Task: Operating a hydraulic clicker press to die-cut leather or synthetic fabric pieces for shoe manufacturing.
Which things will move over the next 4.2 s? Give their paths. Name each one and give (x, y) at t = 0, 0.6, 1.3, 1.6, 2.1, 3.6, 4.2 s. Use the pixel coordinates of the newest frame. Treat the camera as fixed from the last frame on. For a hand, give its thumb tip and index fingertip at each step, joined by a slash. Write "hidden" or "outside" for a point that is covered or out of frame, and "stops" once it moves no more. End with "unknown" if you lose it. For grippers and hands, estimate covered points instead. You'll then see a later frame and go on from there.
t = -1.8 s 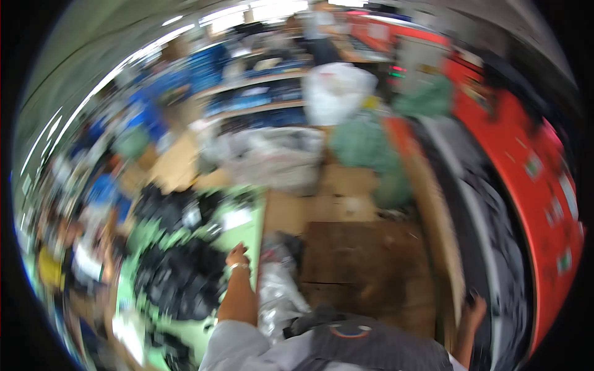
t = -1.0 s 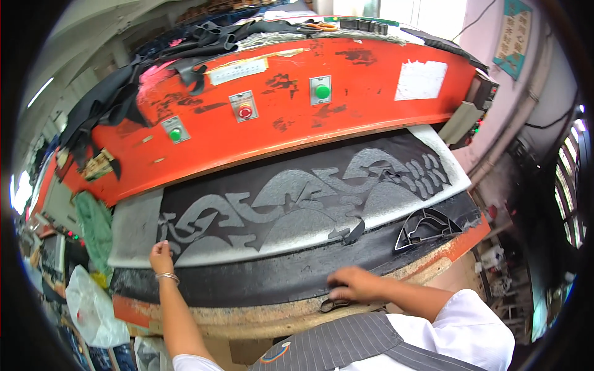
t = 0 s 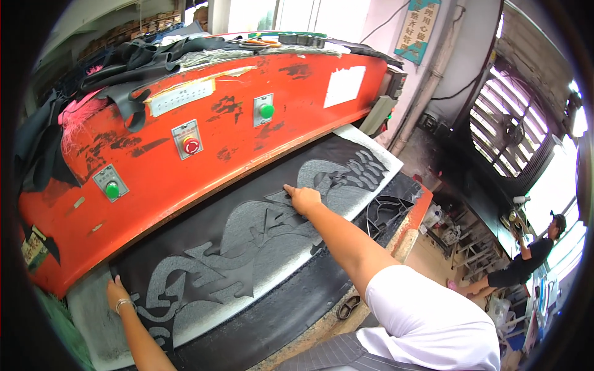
black leather sheet with cutouts: (239, 227) (254, 222) (268, 217) (293, 206) (294, 208) (278, 218) (278, 218)
small oblong metal cutting die: (348, 307) (348, 307) (348, 307) (348, 307) (348, 307) (371, 248) (373, 166)
left hand: (116, 276)/(114, 285) (121, 308)/(119, 316) (200, 297)/(184, 292) (292, 244)/(269, 232) (331, 282)/(311, 263) (377, 254)/(368, 241) (374, 274)/(367, 267)
right hand: (293, 193)/(285, 186) (308, 229)/(300, 215) (366, 160)/(372, 157) (385, 173)/(389, 174) (384, 164)/(382, 158) (387, 247)/(373, 234) (377, 173)/(373, 161)

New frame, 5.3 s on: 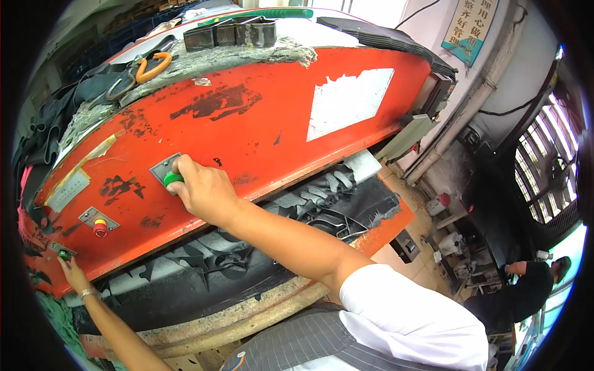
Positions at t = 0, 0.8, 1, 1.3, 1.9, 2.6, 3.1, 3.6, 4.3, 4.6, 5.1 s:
small oblong metal cutting die: hidden (345, 163) (345, 163) (343, 166) (308, 182) (295, 169) (295, 169) (295, 169) (311, 164) (311, 166) (309, 158)
left hand: (75, 247)/(65, 244) (259, 311)/(257, 309) (261, 303)/(256, 308) (260, 298)/(253, 306) (257, 296)/(253, 303) (89, 218)/(77, 218) (203, 288)/(202, 284) (248, 296)/(242, 301) (247, 293)/(241, 298) (249, 293)/(244, 299) (118, 228)/(112, 225)
right hand: (184, 191)/(192, 173) (317, 294)/(307, 282) (343, 179)/(343, 162) (343, 172)/(346, 159) (317, 199)/(307, 178) (193, 180)/(200, 151) (274, 296)/(272, 276) (288, 246)/(289, 228) (321, 184)/(310, 161) (322, 187)/(311, 165) (257, 190)/(260, 154)

